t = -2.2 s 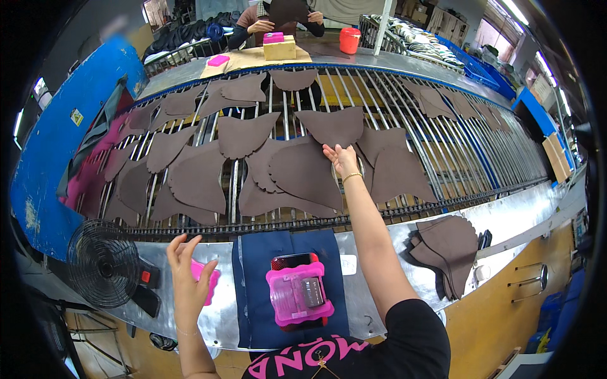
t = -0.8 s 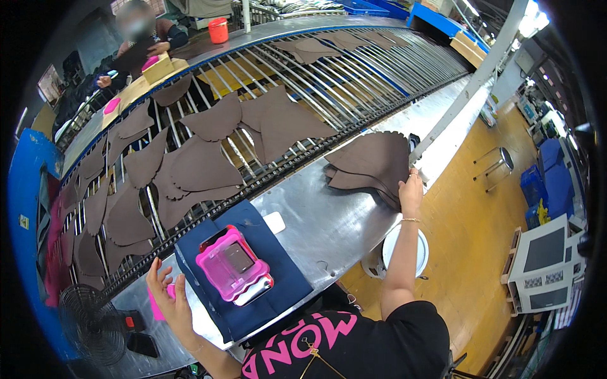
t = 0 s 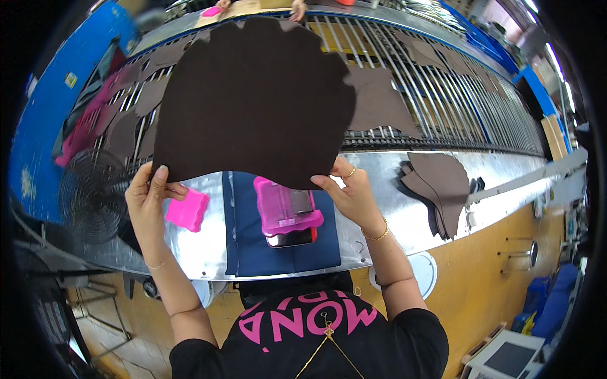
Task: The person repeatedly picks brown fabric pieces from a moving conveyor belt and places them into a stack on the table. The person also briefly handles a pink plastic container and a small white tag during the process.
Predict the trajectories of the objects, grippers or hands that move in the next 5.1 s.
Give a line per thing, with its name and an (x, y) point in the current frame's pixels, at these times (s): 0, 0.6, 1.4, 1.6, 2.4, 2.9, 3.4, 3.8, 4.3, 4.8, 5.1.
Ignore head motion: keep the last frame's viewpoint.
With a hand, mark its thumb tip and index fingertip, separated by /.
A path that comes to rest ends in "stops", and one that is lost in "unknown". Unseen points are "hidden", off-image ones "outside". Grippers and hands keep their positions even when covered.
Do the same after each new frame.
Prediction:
brown scalloped fabric piece: (254, 102) (318, 172) (399, 127) (355, 119) (365, 90) stops
brown scalloped fabric piece: (441, 184) (441, 184) (441, 184) (441, 184) (441, 184) (441, 182) (388, 98) (236, 122) (305, 179) (421, 160) (439, 104)
left hand: (164, 168)/(170, 164) (234, 191)/(234, 189) (413, 90)/(411, 88) (393, 92)/(396, 88) (230, 140)/(215, 108) (222, 164)/(204, 136) (258, 158)/(230, 117) (152, 185)/(157, 181) (229, 193)/(229, 190) (323, 148)/(320, 142) (253, 146)/(254, 135)
right hand: (313, 178)/(314, 161) (358, 194)/(357, 193) (409, 161)/(426, 139) (372, 126)/(370, 129) (387, 119)/(383, 126) (451, 209)/(466, 205) (432, 165)/(436, 142) (302, 178)/(301, 173) (358, 187)/(354, 183) (438, 202)/(439, 196) (441, 138)/(441, 132)

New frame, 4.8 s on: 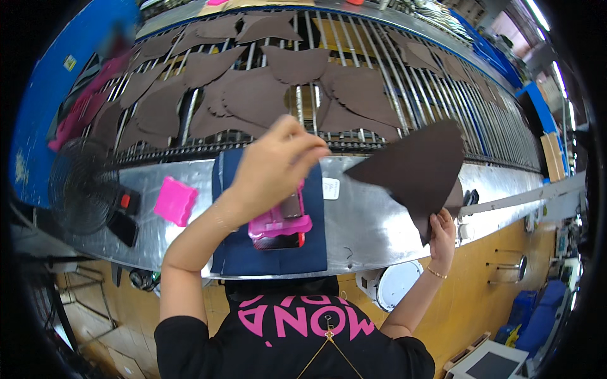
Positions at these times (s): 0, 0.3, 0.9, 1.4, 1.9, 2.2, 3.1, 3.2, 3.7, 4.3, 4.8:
brown scalloped fabric piece: (419, 171) (443, 114) (416, 109) stops
brown scalloped fabric piece: (432, 191) (432, 191) (432, 191) (440, 194) (403, 116) (238, 113) (403, 206) (414, 206) (422, 110) (416, 82) (414, 89)
left hand: (320, 153)/(318, 146) (247, 145)/(249, 133) (189, 151)/(189, 141) (205, 161)/(204, 145) (245, 159)/(225, 122) (144, 174)/(149, 170) (315, 189)/(316, 183) (343, 172)/(341, 170) (374, 35)/outside (156, 136)/(144, 117) (180, 144)/(167, 120)
right hand: (432, 214)/(433, 208) (440, 149)/(441, 143) (447, 143)/(447, 145) (441, 220)/(455, 220) (425, 186)/(433, 165) (297, 183)/(296, 166) (404, 235)/(409, 235) (426, 230)/(428, 233) (444, 151)/(445, 149) (423, 108)/(427, 112) (453, 177)/(458, 178)

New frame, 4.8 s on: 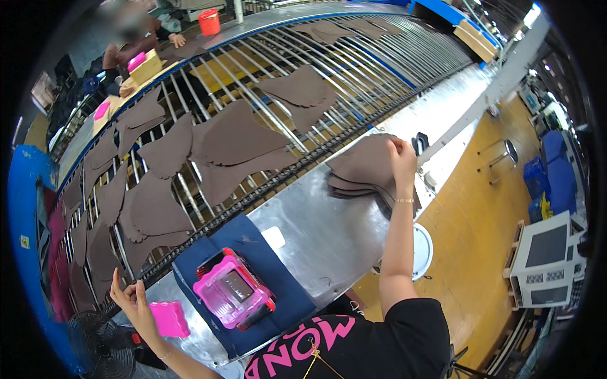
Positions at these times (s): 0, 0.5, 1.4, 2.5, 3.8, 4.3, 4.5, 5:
brown scalloped fabric piece: (368, 161) (380, 175) (173, 272) (330, 95) (305, 105) stops
brown scalloped fabric piece: hidden hidden (381, 167) (381, 167) (383, 166) (232, 178) (162, 222) (200, 279)
left hand: (136, 281)/(116, 267) (157, 289)/(134, 272) (142, 333)/(142, 332) (171, 267)/(162, 247) (166, 304)/(159, 293) (177, 263)/(160, 242) (128, 307)/(134, 301) (165, 323)/(165, 320)
right hand: (388, 142)/(393, 138) (407, 186)/(407, 163) (239, 273)/(230, 267) (371, 97)/(370, 92) (404, 171)/(415, 159) (311, 204)/(312, 179) (243, 254)/(232, 228) (257, 257)/(238, 255)

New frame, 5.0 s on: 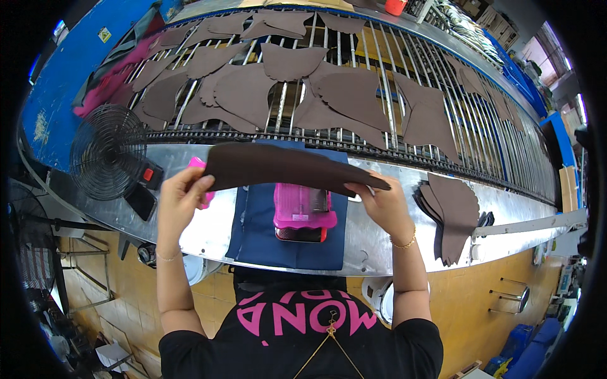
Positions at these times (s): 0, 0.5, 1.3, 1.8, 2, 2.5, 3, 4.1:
brown scalloped fabric piece: (289, 167) (420, 212) (432, 114) (419, 112) stops
brown scalloped fabric piece: (455, 207) (455, 207) (455, 207) (455, 207) (455, 207) (466, 208) (491, 130) (393, 193)
left hand: (209, 179)/(211, 177) (332, 193)/(332, 186) (416, 108)/(446, 83) (305, 100)/(314, 62) (299, 113)/(305, 71) (299, 140)/(304, 94) (320, 145)/(316, 89) (294, 181)/(294, 176)
right hand: (353, 187)/(345, 173) (424, 236)/(426, 233) (423, 138)/(422, 135) (431, 119)/(421, 125) (454, 188)/(460, 190) (458, 231)/(473, 232) (456, 193)/(470, 171) (397, 219)/(398, 217)

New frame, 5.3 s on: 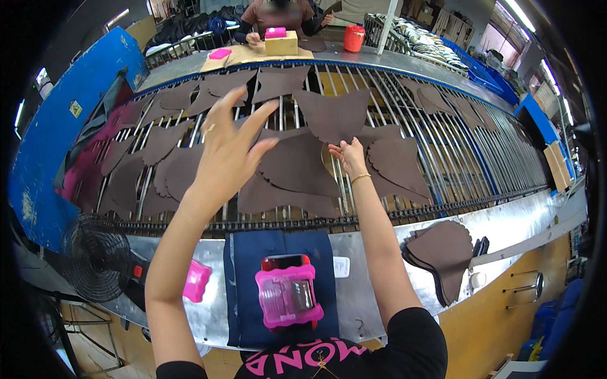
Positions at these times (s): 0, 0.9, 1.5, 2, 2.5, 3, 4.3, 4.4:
brown scalloped fabric piece: (334, 115) (316, 128) stops
brown scalloped fabric piece: (446, 250) (442, 245) (445, 244) (368, 185) (232, 249) (380, 278) (429, 168) (429, 168)
left hand: (268, 142)/(274, 104) (235, 235)/(223, 202) (236, 261)/(221, 229) (263, 261)/(230, 204) (160, 274)/(156, 270) (294, 288)/(293, 282) (220, 255)/(213, 233) (225, 257)/(219, 234)
right hand: (341, 140)/(349, 135) (445, 271)/(460, 269) (451, 272)/(463, 269) (416, 253)/(418, 244) (304, 283)/(299, 274) (391, 294)/(394, 293) (453, 237)/(461, 235) (455, 256)/(466, 257)

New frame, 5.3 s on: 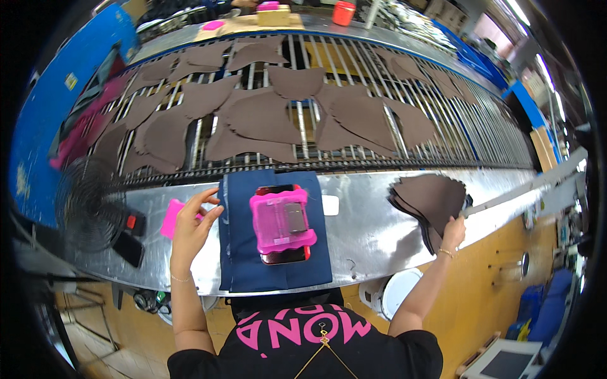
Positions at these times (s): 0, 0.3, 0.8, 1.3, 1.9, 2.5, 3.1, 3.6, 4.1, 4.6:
brown scalloped fabric piece: (434, 197) (437, 200) (450, 158) (244, 124) (319, 197) (419, 205) (400, 94) (396, 105) stops
brown scalloped fabric piece: hidden hidden (433, 202) (433, 202) (433, 202) (433, 202) (433, 202) (433, 202) (431, 200) (445, 159)
left hand: (221, 210)/(216, 189) (215, 210)/(211, 189) (236, 193)/(233, 171) (170, 186)/(173, 181) (237, 212)/(235, 209) (358, 175)/(353, 161) (177, 182)/(166, 165) (190, 179)/(179, 160) (211, 188)/(201, 165) (241, 190)/(235, 162)
right hand: (452, 217)/(456, 221) (455, 219)/(455, 226) (480, 190)/(478, 187) (303, 196)/(308, 170) (354, 215)/(354, 211) (454, 213)/(452, 209) (399, 113)/(407, 112) (442, 141)/(441, 143) (434, 232)/(449, 235) (465, 204)/(465, 194)

